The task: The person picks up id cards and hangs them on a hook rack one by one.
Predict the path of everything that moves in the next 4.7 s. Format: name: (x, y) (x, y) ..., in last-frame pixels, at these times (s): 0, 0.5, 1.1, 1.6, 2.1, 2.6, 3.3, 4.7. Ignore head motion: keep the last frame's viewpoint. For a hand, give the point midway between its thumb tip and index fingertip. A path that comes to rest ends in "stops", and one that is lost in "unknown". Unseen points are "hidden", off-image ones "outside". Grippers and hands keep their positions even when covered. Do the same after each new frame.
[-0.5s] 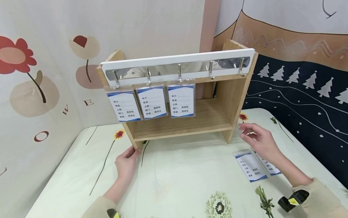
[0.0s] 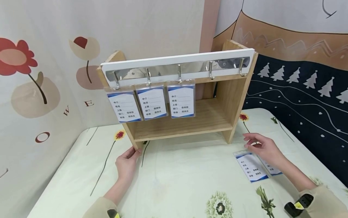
blue and white ID card in clear sleeve: (251, 167) (251, 167) (250, 166) (250, 166) (250, 166) (245, 165) (237, 155) (217, 117)
right hand: (239, 140) (240, 150) (240, 154) (241, 154) (242, 154) (240, 150) (236, 139) (223, 99)

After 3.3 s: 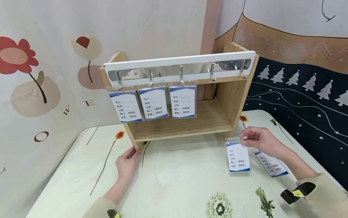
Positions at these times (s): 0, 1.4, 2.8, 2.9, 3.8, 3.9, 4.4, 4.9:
blue and white ID card in clear sleeve: (238, 156) (219, 117) (215, 102) (216, 102) (211, 99) stops
right hand: (236, 140) (224, 100) (218, 79) (218, 78) (215, 81) (216, 82) (226, 96) (239, 108)

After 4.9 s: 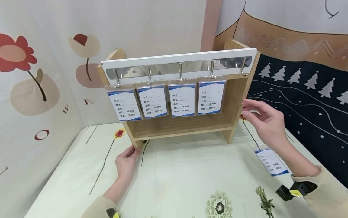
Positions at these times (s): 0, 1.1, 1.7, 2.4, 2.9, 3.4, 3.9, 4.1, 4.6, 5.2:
blue and white ID card in clear sleeve: (271, 161) (271, 161) (271, 161) (271, 161) (270, 162) (269, 163) (271, 163) (270, 165) (263, 166) (257, 166)
right hand: (239, 107) (259, 133) (262, 140) (260, 147) (260, 148) (261, 151) (261, 150) (261, 152) (256, 151) (251, 150)

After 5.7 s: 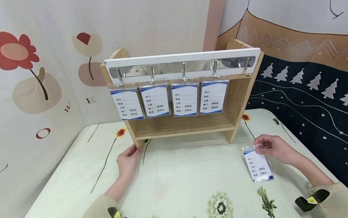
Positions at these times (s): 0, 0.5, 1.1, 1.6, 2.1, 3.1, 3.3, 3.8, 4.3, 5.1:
blue and white ID card in clear sleeve: (257, 164) (254, 155) (255, 150) (255, 140) (255, 126) (247, 98) (247, 97) (248, 97) (244, 96) (241, 92)
right hand: (250, 148) (250, 140) (252, 135) (254, 125) (258, 109) (255, 80) (253, 77) (253, 77) (250, 78) (250, 77)

